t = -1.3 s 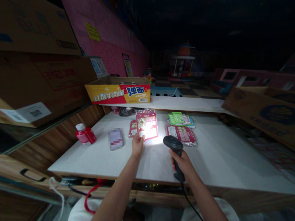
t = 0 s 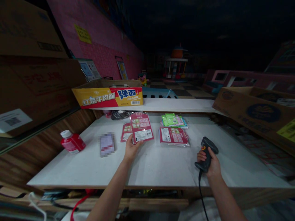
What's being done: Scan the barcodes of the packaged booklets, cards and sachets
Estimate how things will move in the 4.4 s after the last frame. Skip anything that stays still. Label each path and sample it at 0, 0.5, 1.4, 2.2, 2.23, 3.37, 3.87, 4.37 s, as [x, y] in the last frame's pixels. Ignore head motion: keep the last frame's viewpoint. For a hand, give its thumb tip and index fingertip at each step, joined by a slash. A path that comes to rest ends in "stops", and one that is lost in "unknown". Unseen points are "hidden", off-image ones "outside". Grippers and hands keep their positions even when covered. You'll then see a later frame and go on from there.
black handheld barcode scanner: [207, 153] [207, 152] [206, 151] [207, 154] [208, 154] [174, 158] [165, 154] [194, 151]
red plastic-wrapped card packet: [142, 127] [170, 136] [174, 134] stops
red plastic-wrapped card packet: [127, 132] [127, 132] [127, 132] [136, 134] [136, 134] hidden [139, 130] [138, 130]
left hand: [144, 140]/[140, 135] [159, 127]/[159, 130] [171, 144]/[168, 137] [142, 140]/[138, 140] [141, 140]/[136, 139] unknown
right hand: [206, 148]/[204, 149] [207, 147]/[204, 148] [206, 147]/[204, 147] [206, 150]/[205, 150] [206, 150]/[205, 150] [166, 153]/[169, 157] [158, 151]/[162, 155] [191, 145]/[190, 149]

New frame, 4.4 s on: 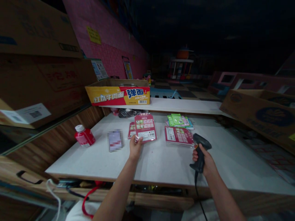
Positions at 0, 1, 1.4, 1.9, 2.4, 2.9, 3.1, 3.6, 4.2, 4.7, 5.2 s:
black handheld barcode scanner: [201, 151] [214, 154] [214, 154] [213, 154] [213, 155] [214, 155] [213, 155] [213, 156] [195, 153] [172, 154] [186, 151]
red plastic-wrapped card packet: [145, 128] [174, 135] [179, 134] stops
red plastic-wrapped card packet: [132, 130] [132, 130] [132, 130] [132, 130] [132, 130] [141, 131] [142, 132] [144, 132] [145, 128] stops
left hand: [143, 136]/[141, 135] [164, 127]/[163, 128] [175, 146]/[176, 140] [175, 142]/[176, 136] [149, 138]/[144, 133] [144, 136]/[135, 133] [143, 140]/[133, 136] [143, 142]/[133, 136] [144, 136]/[139, 133] [144, 137]/[138, 130] [143, 137]/[137, 134]
right hand: [198, 144]/[197, 149] [214, 149]/[211, 150] [213, 149]/[210, 149] [213, 149]/[210, 150] [213, 151]/[211, 151] [213, 151]/[211, 152] [213, 151]/[211, 152] [212, 151]/[211, 153] [190, 148]/[189, 151] [164, 150]/[168, 155] [180, 146]/[180, 149]

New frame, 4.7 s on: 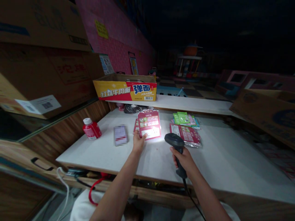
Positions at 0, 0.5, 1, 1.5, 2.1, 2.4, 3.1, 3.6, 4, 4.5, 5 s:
black handheld barcode scanner: [177, 152] [192, 150] [221, 157] [221, 156] [221, 155] [220, 155] [220, 156] [219, 157] [198, 152] [175, 150] [199, 150]
red plastic-wrapped card packet: [149, 124] [149, 124] [152, 122] [179, 132] [184, 132] stops
red plastic-wrapped card packet: [136, 126] [136, 126] [136, 126] [136, 126] [136, 126] [136, 126] [143, 125] [150, 128] [147, 124] stops
left hand: [149, 133]/[143, 126] [148, 133]/[142, 130] [148, 129]/[145, 126] [172, 121]/[169, 124] [179, 141]/[180, 134] [180, 140]/[181, 133] [150, 131]/[140, 125] [147, 135]/[142, 132] [146, 131]/[141, 130] stops
right hand: [169, 147]/[173, 152] [186, 144]/[186, 148] [221, 153]/[219, 153] [220, 151]/[218, 152] [220, 150]/[217, 152] [220, 150]/[217, 152] [219, 152]/[218, 153] [217, 152]/[216, 153] [191, 147]/[192, 150] [167, 146]/[171, 151] [193, 143]/[193, 146]

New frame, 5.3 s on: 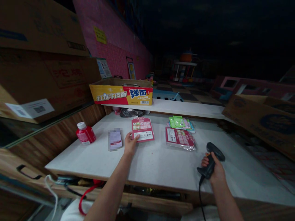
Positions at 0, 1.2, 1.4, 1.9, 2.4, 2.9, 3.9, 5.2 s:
black handheld barcode scanner: [212, 159] [215, 159] [214, 159] [214, 159] [213, 160] [191, 157] [176, 149] [210, 158]
red plastic-wrapped card packet: [142, 129] [178, 135] [180, 135] [180, 136] [171, 136] [146, 123] [144, 127] [133, 129]
left hand: [140, 135]/[135, 132] [176, 145]/[176, 138] [177, 144]/[178, 139] [170, 134]/[166, 128] [160, 134]/[160, 133] [148, 135]/[145, 131] [145, 133]/[143, 133] [157, 135]/[157, 132]
right hand: [209, 152]/[208, 155] [214, 153]/[210, 155] [214, 153]/[210, 155] [214, 152]/[211, 154] [213, 155]/[210, 156] [183, 152]/[184, 156] [169, 143]/[171, 149] [210, 154]/[207, 154]

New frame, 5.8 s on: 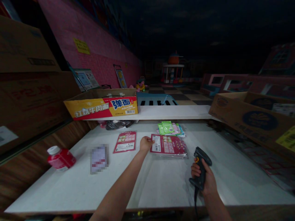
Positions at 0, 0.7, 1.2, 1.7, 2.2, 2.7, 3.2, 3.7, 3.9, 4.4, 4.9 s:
black handheld barcode scanner: [201, 166] [192, 168] [157, 169] [176, 165] [197, 167] [202, 167] [202, 167] [200, 165] [200, 166] [201, 167] [186, 168]
red plastic-wrapped card packet: hidden [169, 147] [169, 147] [169, 147] [169, 147] [169, 147] [169, 147] [169, 147] [169, 145] [158, 152] [131, 138]
red plastic-wrapped card packet: [168, 144] [126, 139] [124, 140] [114, 144] [116, 149] [123, 145] [120, 143] [115, 146] stops
left hand: [155, 142]/[151, 141] [133, 151]/[129, 146] [133, 152]/[130, 148] [126, 151]/[126, 147] [126, 151]/[127, 154] [137, 160]/[137, 152] [131, 155]/[130, 149] [153, 142]/[152, 140] [157, 143]/[152, 139] [146, 153]/[147, 150] [135, 152]/[132, 147]
right hand: [200, 160]/[197, 161] [187, 160]/[185, 163] [147, 164]/[153, 170] [170, 160]/[171, 163] [193, 161]/[193, 163] [198, 163]/[197, 165] [198, 162]/[198, 164] [198, 160]/[197, 163] [197, 160]/[197, 163] [198, 161]/[197, 163] [180, 163]/[180, 165]

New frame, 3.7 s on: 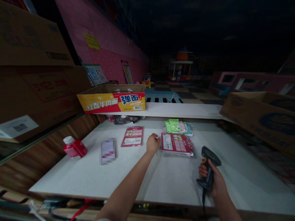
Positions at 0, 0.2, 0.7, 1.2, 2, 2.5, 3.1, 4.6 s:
black handheld barcode scanner: [209, 165] [209, 165] [210, 166] [193, 167] [170, 163] [198, 168] [198, 167] [197, 165]
red plastic-wrapped card packet: [177, 143] [176, 142] [165, 148] [140, 133] [140, 134] [137, 134] [132, 137] [131, 137]
left hand: [160, 138]/[158, 137] [164, 139]/[159, 135] [153, 149]/[153, 146] [143, 147]/[140, 142] [142, 147]/[140, 142] [137, 144]/[136, 142] [136, 146]/[136, 146] [166, 139]/[160, 136]
right hand: [207, 160]/[205, 163] [206, 159]/[205, 163] [207, 160]/[205, 163] [188, 161]/[187, 162] [163, 157]/[165, 161] [198, 163]/[191, 166] [195, 163]/[190, 165] [195, 159]/[190, 161]

